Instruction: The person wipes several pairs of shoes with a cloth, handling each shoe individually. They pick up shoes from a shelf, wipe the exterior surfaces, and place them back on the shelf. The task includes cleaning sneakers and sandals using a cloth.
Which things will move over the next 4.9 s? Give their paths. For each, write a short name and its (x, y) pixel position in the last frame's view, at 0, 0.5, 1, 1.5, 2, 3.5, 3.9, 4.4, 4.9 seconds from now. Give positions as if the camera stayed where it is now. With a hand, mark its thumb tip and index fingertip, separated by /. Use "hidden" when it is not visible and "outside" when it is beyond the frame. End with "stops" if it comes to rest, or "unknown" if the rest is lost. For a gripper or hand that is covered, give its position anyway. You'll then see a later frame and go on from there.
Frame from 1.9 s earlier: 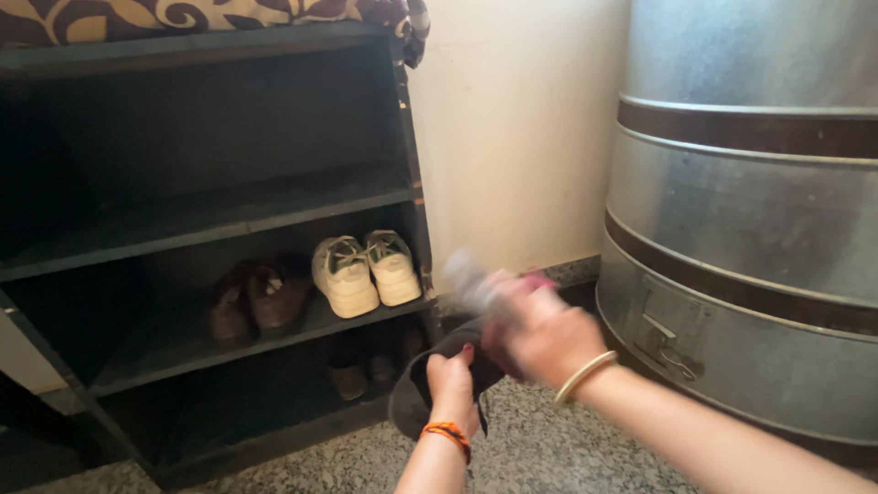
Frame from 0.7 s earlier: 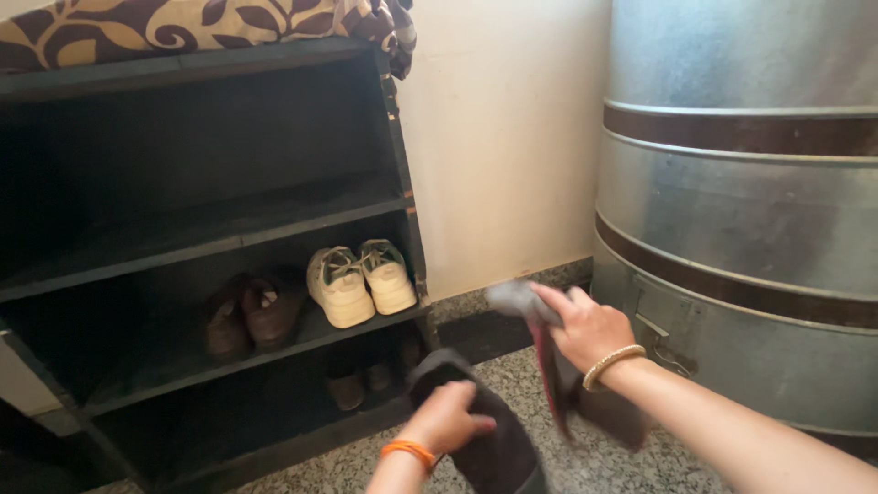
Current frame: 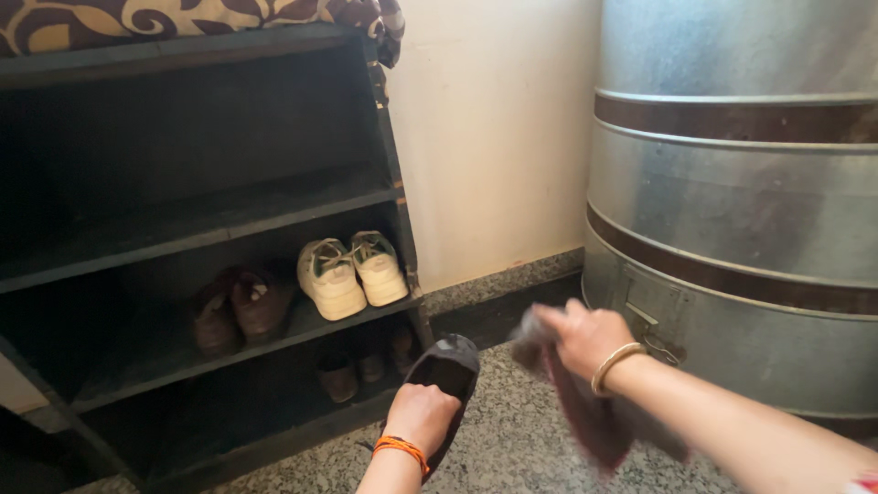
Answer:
gray cloth with pink trim: (583, 391) (548, 379) (482, 451) (462, 357) (513, 397) (440, 443) hidden hidden hidden
black lace-up shoe: (439, 398) (449, 410) (394, 384) (405, 374) (409, 348) (241, 435) (259, 396) (306, 405) (295, 393)
left hand: (445, 412)/(444, 422) (455, 412)/(460, 397) (409, 372)/(397, 366) (420, 347)/(419, 352) (380, 329)/(387, 325) (220, 410)/(235, 420) (240, 397)/(262, 395) (320, 450)/(274, 447) (305, 425)/(276, 412)
right hand: (556, 339)/(533, 311) (543, 330)/(529, 297) (506, 427)/(486, 411) (484, 358)/(475, 322) (497, 330)/(509, 304) outside/(242, 450) (276, 437)/(274, 415) (333, 413)/(323, 393) (337, 405)/(316, 386)

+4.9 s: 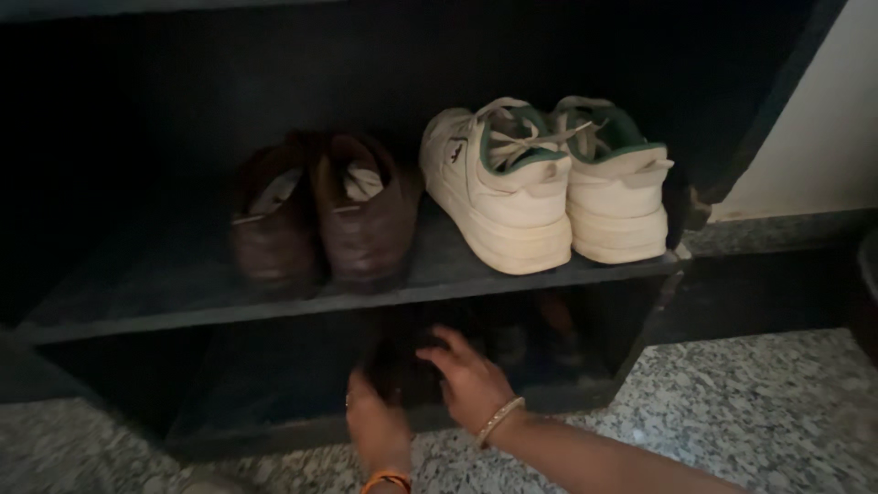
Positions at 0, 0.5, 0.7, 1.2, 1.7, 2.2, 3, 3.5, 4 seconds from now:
black lace-up shoe: (401, 364) (409, 346) (404, 334) (414, 338) (412, 328) (423, 326) (401, 326) stops
black lace-up shoe: (451, 346) (444, 342) (443, 336) (451, 335) (458, 328) (465, 324) (449, 322) stops
left hand: (393, 395)/(353, 365) (407, 379)/(385, 340) (404, 369)/(393, 341) (412, 377)/(402, 341) (421, 375)/(377, 335) (420, 371)/(385, 318) outside outside outside
right hand: (450, 383)/(421, 347) (446, 354)/(451, 342) (456, 354)/(447, 331) (477, 360)/(462, 325) (472, 402)/(446, 353) (469, 406)/(444, 356) outside outside outside

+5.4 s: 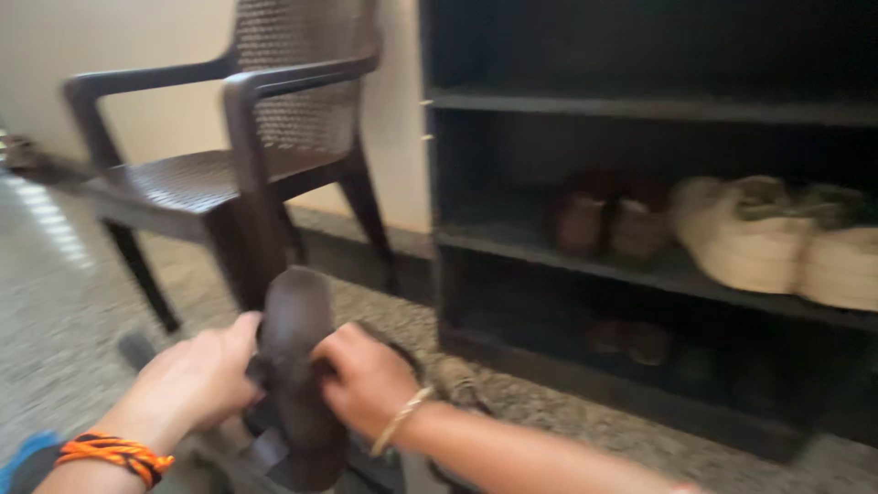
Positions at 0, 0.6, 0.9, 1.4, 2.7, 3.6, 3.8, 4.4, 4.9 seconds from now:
dark brown leather sandal: (254, 419) (586, 469) (601, 488) outside (749, 402) (782, 408) (741, 387) (726, 477) outside
dark brown leather sandal: (299, 373) (643, 451) (639, 447) (659, 480) stops
left hand: (250, 391)/(254, 340) (585, 454)/(581, 440) outside/(595, 467) outside/(567, 493) (666, 347)/(693, 343) (696, 345)/(701, 341) (668, 352)/(677, 359) (656, 416)/(692, 458) (670, 424)/(725, 472)
right hand: (332, 382)/(327, 363) (680, 452)/(687, 443) (670, 473)/(667, 448) outside outside (868, 473)/(848, 416) outside outside outside

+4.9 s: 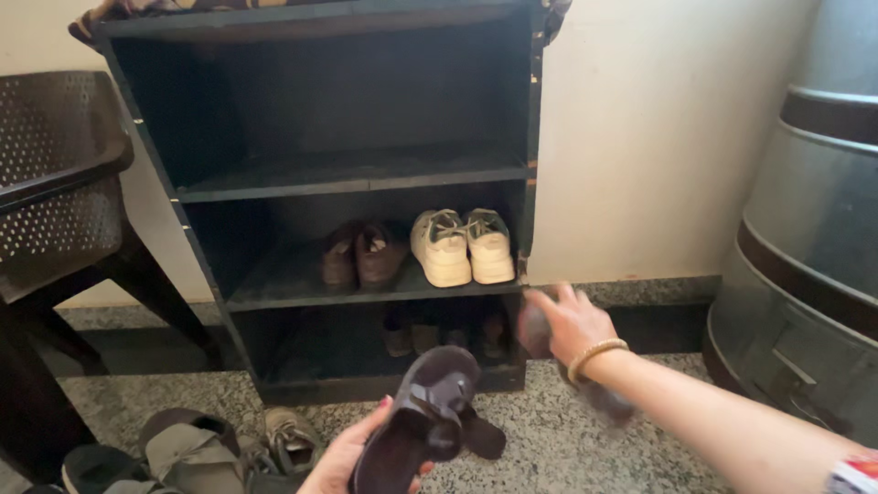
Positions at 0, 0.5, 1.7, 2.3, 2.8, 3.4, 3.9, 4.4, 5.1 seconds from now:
gray cloth with pink trim: (569, 360) (607, 374) (536, 357) (537, 341) (564, 382) (572, 377) (584, 386) (545, 391) (550, 451)
dark brown leather sandal: (418, 419) (416, 402) (454, 391) (431, 388) (421, 383) (428, 386) (453, 379) (474, 395) (380, 358)
left hand: (389, 397)/(426, 413) (377, 383)/(419, 395) (426, 379)/(454, 385) (397, 378)/(438, 376) (387, 380)/(425, 373) (390, 375)/(435, 382) (422, 378)/(458, 384) (445, 388)/(475, 391) (353, 361)/(388, 352)
right hand: (552, 333)/(528, 305) (570, 342)/(558, 328) (558, 323)/(542, 273) (541, 322)/(515, 279) (539, 340)/(522, 317) (542, 347)/(515, 332) (566, 321)/(554, 304) (544, 333)/(530, 319) (521, 401)/(501, 386)

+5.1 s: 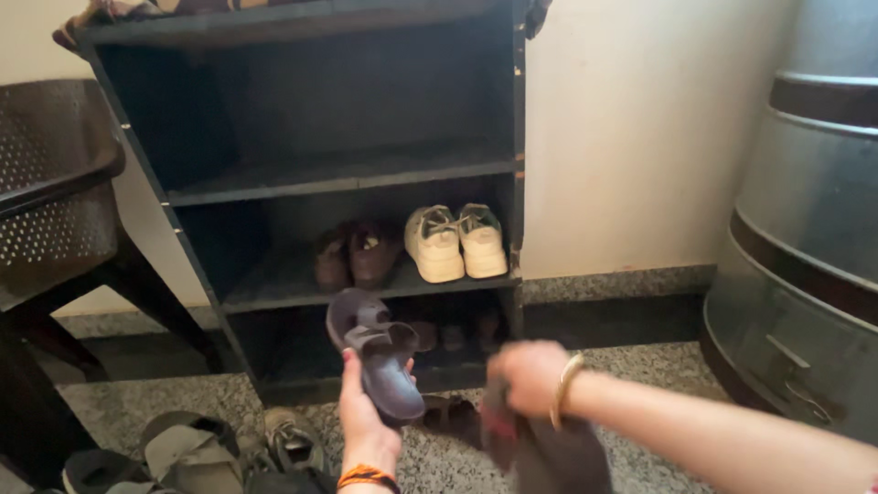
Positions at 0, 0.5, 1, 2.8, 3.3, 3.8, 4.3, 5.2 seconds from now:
gray cloth with pink trim: (542, 442) (529, 462) (557, 458) hidden (568, 464) (571, 476) (523, 408) (491, 408)
dark brown leather sandal: (375, 354) (405, 389) (441, 418) hidden hidden hidden hidden hidden
dark brown leather sandal: (453, 417) (453, 417) hidden hidden (459, 408) (476, 431) (458, 394) (450, 307)
left hand: (347, 357)/(383, 349) (379, 378)/(409, 369) (440, 405)/(446, 408) (411, 385)/(408, 396) (403, 423)/(401, 439) (463, 443)/(471, 458) (419, 387)/(454, 386) (420, 308)/(451, 308)
right hand: (513, 393)/(494, 379) (526, 445)/(500, 433) (541, 456)/(515, 415) (450, 447)/(457, 441) (464, 426)/(467, 433) outside/(522, 485) (510, 387)/(505, 354) (473, 351)/(473, 336)

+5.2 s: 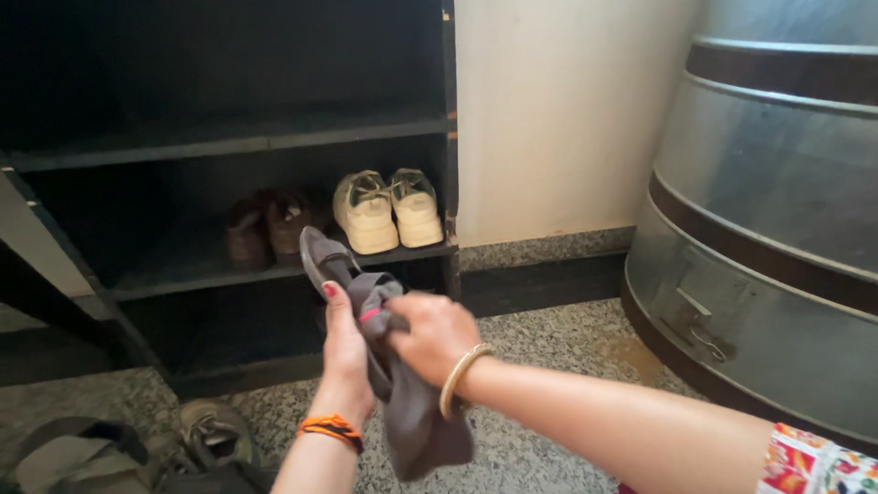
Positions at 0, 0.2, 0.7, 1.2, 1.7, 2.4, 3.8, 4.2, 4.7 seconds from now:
gray cloth with pink trim: (412, 391) (436, 399) (409, 375) (387, 425) (403, 419) (408, 400) (427, 321) (471, 318) (496, 307)
dark brown leather sandal: (340, 285) (361, 292) (345, 272) (306, 303) (345, 301) (351, 339) (397, 393) (400, 382) (354, 359)
left hand: (323, 287)/(363, 282) (356, 292)/(376, 284) (330, 281)/(368, 275) (283, 298)/(357, 298) (329, 304)/(376, 308) (325, 319)/(385, 331) (368, 359)/(419, 382) (372, 357)/(420, 382) (328, 334)/(378, 335)
right hand: (387, 331)/(388, 313) (402, 308)/(407, 288) (391, 325)/(381, 284) (379, 399)/(363, 349) (388, 363)/(379, 329) (418, 391)/(392, 375) (462, 313)/(432, 294) (471, 293)/(448, 273) (481, 276)/(472, 251)

